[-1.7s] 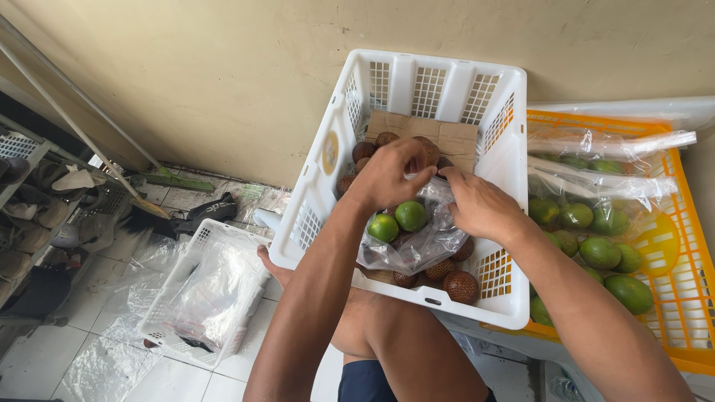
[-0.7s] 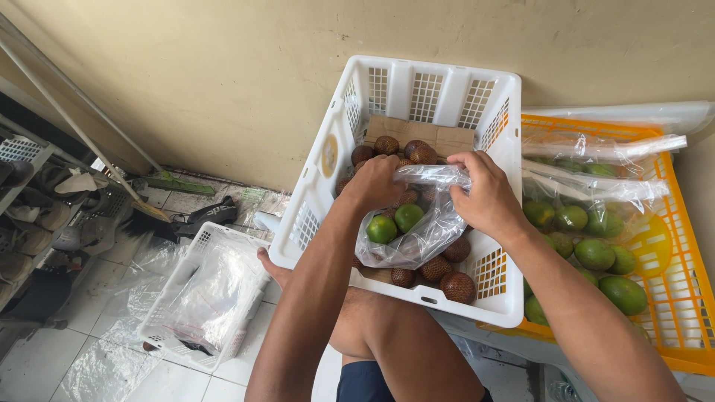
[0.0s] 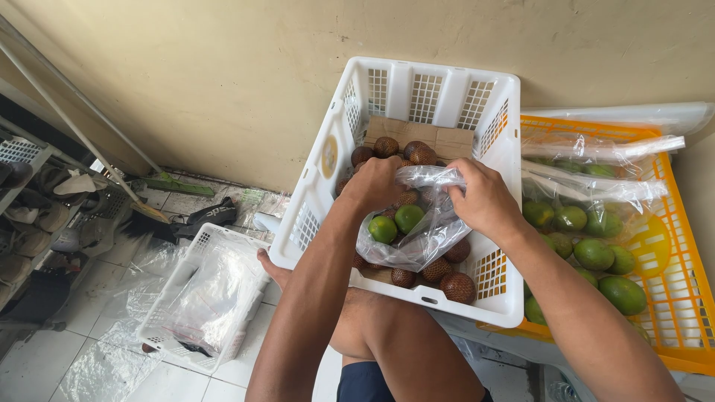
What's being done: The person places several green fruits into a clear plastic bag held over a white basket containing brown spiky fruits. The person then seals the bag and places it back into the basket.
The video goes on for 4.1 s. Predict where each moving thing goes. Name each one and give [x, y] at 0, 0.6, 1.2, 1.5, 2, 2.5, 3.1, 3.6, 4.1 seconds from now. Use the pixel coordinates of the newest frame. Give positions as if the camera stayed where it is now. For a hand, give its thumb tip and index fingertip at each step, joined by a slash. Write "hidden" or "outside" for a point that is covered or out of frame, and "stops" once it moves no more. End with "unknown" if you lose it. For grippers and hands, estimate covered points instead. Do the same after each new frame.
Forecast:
bright green citrus fruit: hidden hidden hidden hidden hidden [533, 156] [427, 196] stops
left hand: [403, 189]/[398, 173] [389, 192]/[378, 170] [414, 189]/[402, 168] [413, 191]/[401, 174] [413, 190]/[400, 175] [414, 184]/[397, 178] [417, 180]/[409, 174] [416, 183]/[409, 178] [413, 179]/[403, 177]
right hand: [452, 185]/[449, 167] [436, 192]/[450, 169] [551, 213]/[564, 215] [524, 250]/[530, 227] [510, 259]/[517, 239] [533, 168]/[539, 137] [441, 203]/[432, 194] [451, 222]/[432, 205] [456, 244]/[441, 226]

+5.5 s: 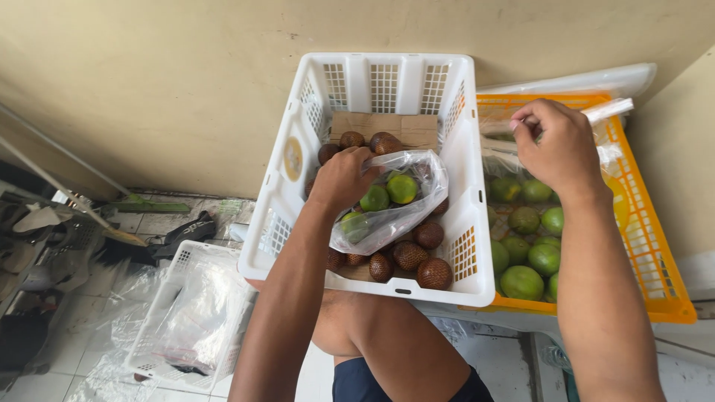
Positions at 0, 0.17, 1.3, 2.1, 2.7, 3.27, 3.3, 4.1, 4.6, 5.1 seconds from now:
dull green citrus fruit: hidden hidden [504, 153] [405, 192] [402, 219] stops
left hand: [378, 169]/[366, 170] [378, 170]/[366, 170] [379, 171]/[364, 174] [382, 173]/[373, 170] [382, 175]/[372, 172] [381, 171]/[375, 170] [380, 169]/[376, 168] [422, 197]/[417, 192] [367, 143]/[364, 150] [356, 145]/[357, 152]
right hand: [523, 124]/[519, 123] [505, 155]/[511, 162] [486, 167]/[507, 167] [408, 205]/[400, 176] [428, 177]/[422, 150] [430, 193]/[423, 163] [431, 193]/[424, 165] [429, 176]/[430, 153] [564, 192]/[566, 180] [564, 231]/[537, 204]

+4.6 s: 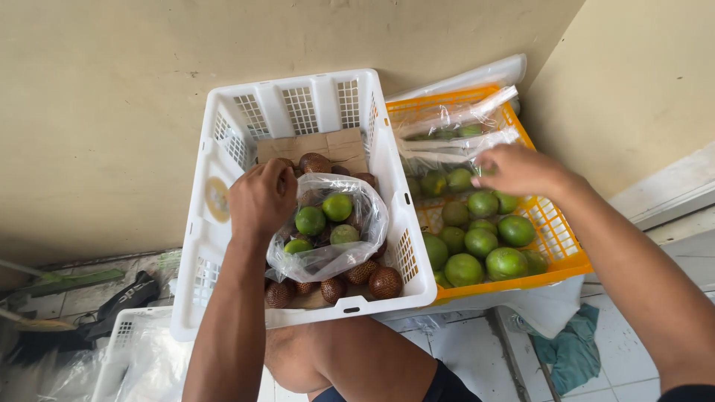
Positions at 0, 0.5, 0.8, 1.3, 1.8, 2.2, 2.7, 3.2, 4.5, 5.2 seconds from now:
clear plastic zip bag: [328, 228] [328, 228] [328, 228] [328, 228] [328, 228] [328, 228] [328, 228] [328, 228] [316, 221] [302, 214]
dull green citrus fruit: [344, 236] [344, 236] [344, 236] [344, 236] [344, 236] [344, 236] [344, 236] [344, 236] [335, 230] [325, 228]
small olive-green citrus fruit: [455, 212] [455, 212] [455, 212] [455, 212] [455, 212] [429, 213] [482, 219] hidden hidden hidden
large green citrus fruit: [516, 230] [516, 230] [516, 230] [549, 255] [548, 252] [548, 252] [548, 252] [542, 256] [549, 257] [549, 257]
left hand: [287, 172]/[285, 180] [276, 176]/[279, 184] [280, 177]/[280, 183] [283, 178]/[285, 185] [283, 179]/[285, 186] [282, 179]/[284, 186] [285, 179]/[286, 186] [287, 183]/[287, 193] [282, 216]/[268, 222] [211, 211]/[193, 199]
right hand: [478, 179]/[478, 168] [489, 213]/[462, 193] [495, 202]/[462, 190] [528, 250]/[504, 216] [482, 229]/[475, 203] [425, 221]/[446, 206] [498, 233]/[478, 197] [556, 271]/[525, 243] [351, 174]/[338, 147] [363, 158]/[352, 146]

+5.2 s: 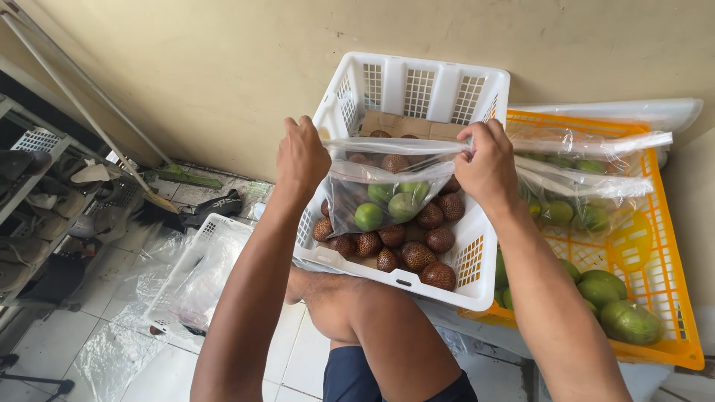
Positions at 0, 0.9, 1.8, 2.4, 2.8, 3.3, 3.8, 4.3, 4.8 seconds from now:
clear plastic zip bag: [391, 184] [398, 174] [403, 174] [403, 176] [403, 178] [401, 176] stops
left hand: [317, 154]/[308, 138] [336, 155]/[336, 140] [344, 161]/[342, 147] [342, 157]/[336, 152] [340, 167]/[334, 158] [340, 159]/[335, 158] [329, 143]/[337, 148] [329, 152]/[338, 147] [334, 149]/[342, 149]
right hand: [468, 155]/[463, 139] [486, 150]/[471, 134] [478, 143]/[475, 132] [471, 157]/[474, 128] [480, 160]/[476, 134] [483, 141]/[474, 137] [501, 138]/[483, 132] stops

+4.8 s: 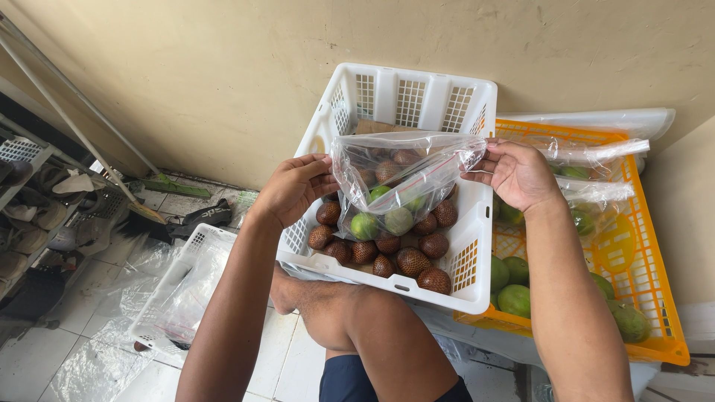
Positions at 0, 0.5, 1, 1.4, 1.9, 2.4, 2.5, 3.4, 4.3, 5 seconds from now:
left hand: [331, 160]/[338, 160] [333, 161]/[339, 165] [337, 166]/[338, 169] [339, 170]/[336, 169] [336, 174]/[335, 170] [328, 176]/[331, 166] [327, 176]/[331, 166] [315, 168]/[319, 157] [316, 171]/[321, 163] [322, 168]/[326, 161]
right hand: [491, 146]/[475, 144] [489, 146]/[475, 145] [489, 146]/[474, 146] [487, 142]/[473, 148] [485, 143]/[472, 152] [484, 143]/[473, 153] [483, 143]/[471, 153] [470, 154]/[475, 158] [475, 166]/[481, 158] [491, 158]/[494, 150]

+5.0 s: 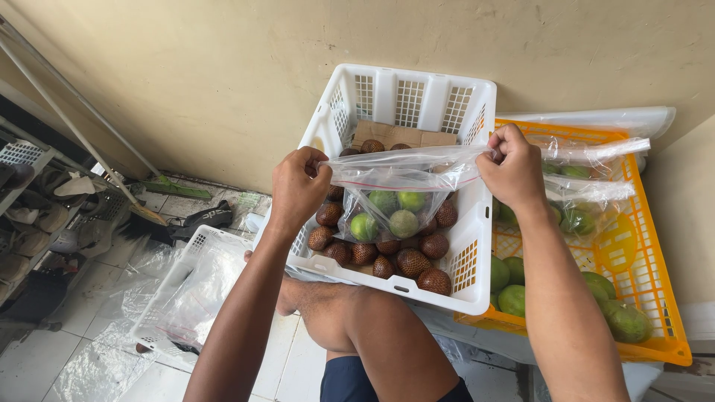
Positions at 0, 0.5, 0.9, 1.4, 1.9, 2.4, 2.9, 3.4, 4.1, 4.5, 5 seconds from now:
clear plastic zip bag: [400, 190] [400, 181] [398, 182] [403, 194] [406, 193] [400, 192] [409, 184] [415, 202] [419, 211] [420, 216] [430, 233]
bright green citrus fruit: [411, 199] [413, 198] [410, 198] [410, 205] [411, 204] [412, 202] [409, 202] [413, 212] [418, 215] [416, 218] [415, 229]
dull green citrus fruit: [403, 223] [398, 220] [397, 221] [399, 223] [399, 223] [401, 226] [399, 233] [404, 242] [406, 243] [405, 245] [406, 253]
left hand: [321, 168]/[325, 161] [329, 148]/[327, 147] [310, 151]/[314, 143] [326, 185]/[316, 168] [335, 191]/[330, 172] [312, 172]/[316, 168] [325, 160]/[317, 157] [335, 195]/[325, 184] [342, 191]/[325, 190] [316, 200]/[318, 196] [331, 210]/[324, 202]
right hand: [491, 157]/[494, 149] [496, 137]/[485, 136] [507, 146]/[483, 137] [505, 156]/[492, 139] [499, 165]/[486, 136] [504, 163]/[496, 141] [527, 160]/[516, 145] [537, 184]/[524, 173] [539, 194]/[539, 195] [553, 199]/[560, 195] [568, 216]/[553, 202]

